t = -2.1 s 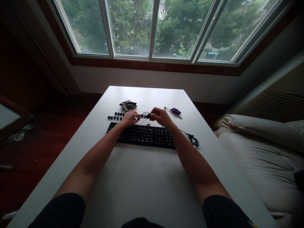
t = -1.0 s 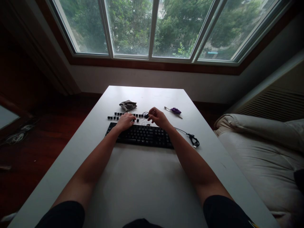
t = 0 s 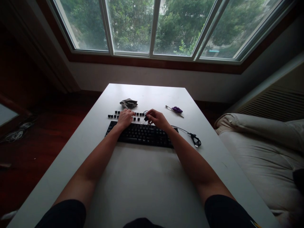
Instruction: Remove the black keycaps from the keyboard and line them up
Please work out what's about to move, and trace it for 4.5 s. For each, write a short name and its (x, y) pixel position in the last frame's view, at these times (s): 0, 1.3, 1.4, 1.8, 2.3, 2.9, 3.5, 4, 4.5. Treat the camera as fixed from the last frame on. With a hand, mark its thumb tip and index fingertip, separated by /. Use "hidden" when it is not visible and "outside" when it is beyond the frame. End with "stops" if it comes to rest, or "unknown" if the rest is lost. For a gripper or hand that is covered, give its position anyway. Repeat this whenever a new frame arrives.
left hand: (132, 117)/(135, 116) (120, 118)/(119, 119) (119, 119)/(119, 119) (119, 120)/(118, 121) (122, 117)/(121, 119) (138, 120)/(142, 119) (141, 117)/(145, 115) (141, 118)/(141, 117) (140, 118)/(140, 118)

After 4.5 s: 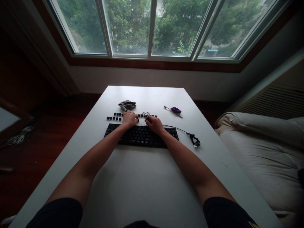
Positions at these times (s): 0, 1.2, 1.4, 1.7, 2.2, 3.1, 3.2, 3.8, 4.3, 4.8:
left hand: (138, 119)/(138, 120) (139, 121)/(140, 120) (139, 121)/(140, 120) (139, 121)/(141, 119) (139, 121)/(142, 121) (138, 121)/(142, 119) (139, 121)/(142, 119) (135, 120)/(137, 118) (133, 121)/(135, 118) (131, 121)/(134, 117)

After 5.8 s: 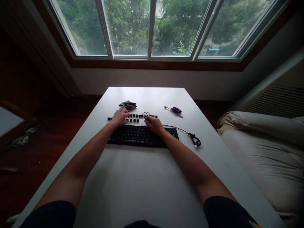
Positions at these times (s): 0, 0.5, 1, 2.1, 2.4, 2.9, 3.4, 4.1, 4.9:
keycap puller: (147, 118) (147, 118) (147, 118) (141, 120) (139, 123) (142, 123) (143, 122) (149, 128) (154, 139)
black keycap: hidden hidden hidden hidden (138, 127) (139, 126) (140, 124) (145, 129) (140, 120)
left hand: (128, 121)/(129, 118) (128, 121)/(129, 119) (128, 121)/(129, 118) (138, 132)/(138, 127) (138, 132)/(138, 127) (138, 131)/(139, 128) (138, 128)/(141, 126) (144, 128)/(145, 133) (141, 121)/(142, 120)
right hand: (145, 121)/(146, 122) (145, 121)/(146, 122) (146, 121)/(145, 120) (141, 122)/(140, 120) (139, 127)/(137, 126) (141, 125)/(141, 125) (143, 122)/(142, 122) (152, 127)/(149, 127) (148, 140)/(146, 138)

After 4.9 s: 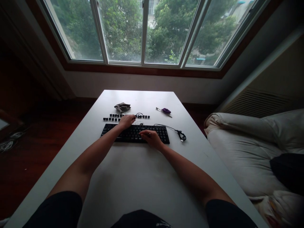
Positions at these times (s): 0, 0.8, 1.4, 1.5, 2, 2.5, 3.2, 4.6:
keycap puller: (146, 134) (146, 134) (146, 134) (147, 134) (150, 122) (141, 120) (136, 123) (144, 122)
left hand: (135, 120)/(136, 119) (135, 120)/(137, 119) (134, 119)/(136, 118) (133, 120)/(135, 119) (136, 133)/(135, 127) (137, 137)/(136, 128) (136, 137)/(135, 129) (136, 127)/(140, 126)
right hand: (142, 135)/(140, 134) (142, 135)/(139, 134) (142, 134)/(140, 134) (142, 134)/(140, 133) (147, 123)/(146, 121) (139, 119)/(140, 121) (134, 123)/(135, 125) (143, 123)/(142, 125)

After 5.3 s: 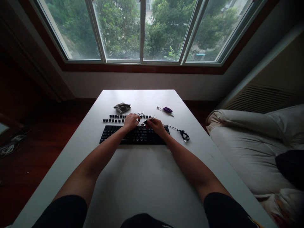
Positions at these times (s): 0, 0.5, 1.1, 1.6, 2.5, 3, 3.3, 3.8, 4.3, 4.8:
keycap puller: (147, 121) (147, 121) (147, 121) (147, 121) (149, 118) (143, 122) (141, 123) (142, 124) (145, 121) (145, 121)
left hand: (138, 121)/(140, 120) (138, 122)/(139, 120) (140, 122)/(140, 120) (139, 122)/(139, 121) (138, 121)/(139, 118) (136, 123)/(137, 123) (137, 125)/(138, 124) (137, 129)/(140, 128) (140, 129)/(143, 126) (142, 126)/(144, 126)
right hand: (148, 122)/(147, 122) (147, 122)/(147, 123) (147, 122)/(147, 123) (147, 122)/(147, 123) (150, 118)/(149, 118) (142, 122)/(142, 122) (140, 125)/(139, 125) (141, 126)/(141, 126) (145, 122)/(144, 123) (145, 122)/(144, 123)

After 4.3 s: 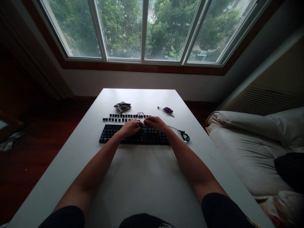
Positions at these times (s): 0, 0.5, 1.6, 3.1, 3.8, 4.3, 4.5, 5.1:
left hand: (140, 128)/(143, 125) (142, 125)/(144, 125) (143, 122)/(144, 126) stops
right hand: (146, 122)/(144, 122) (145, 122)/(145, 122) (148, 119)/(146, 120) (151, 118)/(149, 120) stops

